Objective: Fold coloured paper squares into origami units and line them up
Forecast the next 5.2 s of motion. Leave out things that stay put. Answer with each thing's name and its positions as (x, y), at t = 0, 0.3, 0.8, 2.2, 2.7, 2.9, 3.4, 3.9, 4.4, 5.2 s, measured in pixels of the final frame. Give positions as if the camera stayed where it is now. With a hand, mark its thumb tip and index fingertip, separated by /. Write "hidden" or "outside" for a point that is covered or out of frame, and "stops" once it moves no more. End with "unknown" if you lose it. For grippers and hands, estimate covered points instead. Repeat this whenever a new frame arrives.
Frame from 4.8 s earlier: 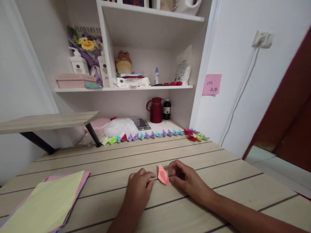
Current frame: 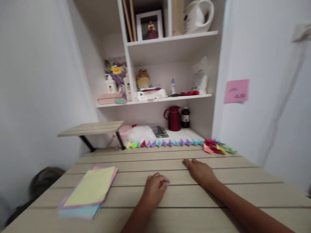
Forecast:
pale yellow paper square: (92, 186) (92, 186) (89, 189) (85, 184) (98, 170) (132, 179) (181, 193) (176, 177) (173, 180) (172, 177)
left hand: (166, 185)/(170, 186) (161, 183)/(165, 184) (105, 168)/(104, 161) (102, 171)/(100, 171) (105, 163)/(101, 169) (136, 167)/(134, 171) (166, 167)/(179, 170) (169, 177)/(151, 160) (169, 178)/(164, 167) (168, 180)/(168, 176)
right hand: (189, 166)/(185, 165) (191, 172)/(186, 168) (189, 171)/(186, 168) (189, 170)/(186, 168) (188, 169)/(184, 165) (185, 168)/(182, 154) (190, 166)/(187, 162) (187, 168)/(183, 166) (182, 178)/(179, 169) (184, 173)/(184, 174)

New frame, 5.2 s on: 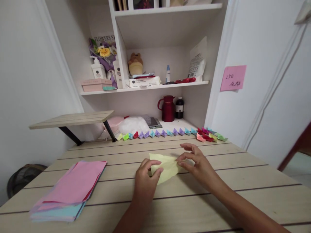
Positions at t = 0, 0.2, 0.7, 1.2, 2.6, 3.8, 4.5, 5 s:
pale yellow paper square: (165, 166) (171, 170) (167, 163) (171, 183) (171, 180) (170, 168) (168, 176) (184, 186)
left hand: (161, 169)/(162, 166) (160, 168)/(159, 170) (150, 167)/(156, 165) (158, 182)/(171, 185) (162, 191)/(179, 187) (163, 172)/(167, 174) (167, 167)/(169, 173) (165, 173)/(172, 171)
right hand: (179, 161)/(178, 163) (180, 159)/(181, 164) (181, 166)/(180, 168) (185, 183)/(183, 184) (178, 163)/(181, 165) (174, 160)/(174, 160) (170, 170)/(172, 172) (181, 179)/(185, 180)

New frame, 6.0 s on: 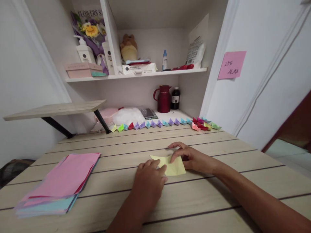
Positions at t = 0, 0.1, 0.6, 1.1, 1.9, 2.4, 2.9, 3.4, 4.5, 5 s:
pale yellow paper square: (170, 166) (167, 165) (165, 165) (166, 164) (162, 166) (163, 168) (169, 155) (166, 157) (168, 160) (168, 176)
left hand: (166, 178)/(169, 169) (166, 179)/(168, 170) (162, 176)/(165, 163) (162, 178)/(169, 169) (156, 181)/(168, 173) (162, 177)/(167, 176) (162, 161)/(153, 150) (158, 156)/(156, 162) (159, 155)/(159, 165) (156, 161)/(158, 154)
right hand: (178, 167)/(171, 163) (177, 168)/(175, 167) (172, 161)/(177, 164) (171, 159)/(169, 154) (168, 166)/(166, 162) (163, 165)/(165, 163) (167, 151)/(172, 152) (167, 150)/(172, 154) (169, 156)/(165, 150) (171, 169)/(169, 163)

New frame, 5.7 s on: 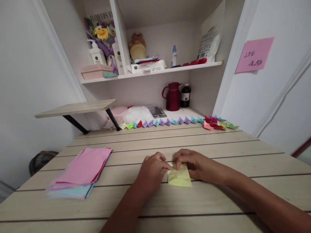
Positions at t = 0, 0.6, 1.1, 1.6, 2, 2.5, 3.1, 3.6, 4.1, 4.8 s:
pale yellow paper square: (179, 176) (178, 177) (177, 175) (177, 175) (178, 176) (178, 179) (179, 178) (178, 164) (176, 154) (171, 163)
left hand: (167, 169)/(176, 170) (169, 177)/(173, 167) (164, 169)/(170, 161) (167, 172)/(172, 159) (167, 173)/(176, 159) (168, 175)/(173, 158) (173, 180)/(171, 173) (174, 161)/(172, 166) (174, 157)/(171, 163) (168, 172)/(171, 168)
right hand: (189, 173)/(177, 173) (187, 176)/(181, 176) (178, 169)/(184, 170) (184, 170)/(179, 160) (181, 172)/(178, 164) (185, 176)/(179, 166) (177, 172)/(177, 166) (177, 160)/(175, 156) (176, 157)/(178, 155) (179, 168)/(173, 169)

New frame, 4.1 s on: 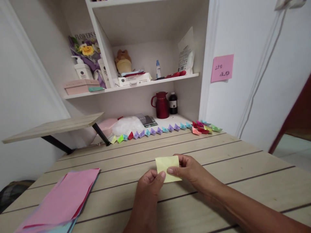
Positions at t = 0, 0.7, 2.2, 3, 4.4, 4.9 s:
pale yellow paper square: (168, 168) (164, 178) (168, 174) (163, 178) (169, 172) (168, 172)
left hand: (165, 172)/(164, 180) (162, 189)/(165, 184) (160, 178)/(167, 175) (159, 184)/(156, 186) (165, 171)/(166, 181) (165, 173)/(170, 178)
right hand: (168, 172)/(170, 169) (173, 183)/(167, 184) (178, 168)/(174, 168) (167, 188)/(161, 176) (166, 165)/(167, 171) (170, 177)/(167, 173)

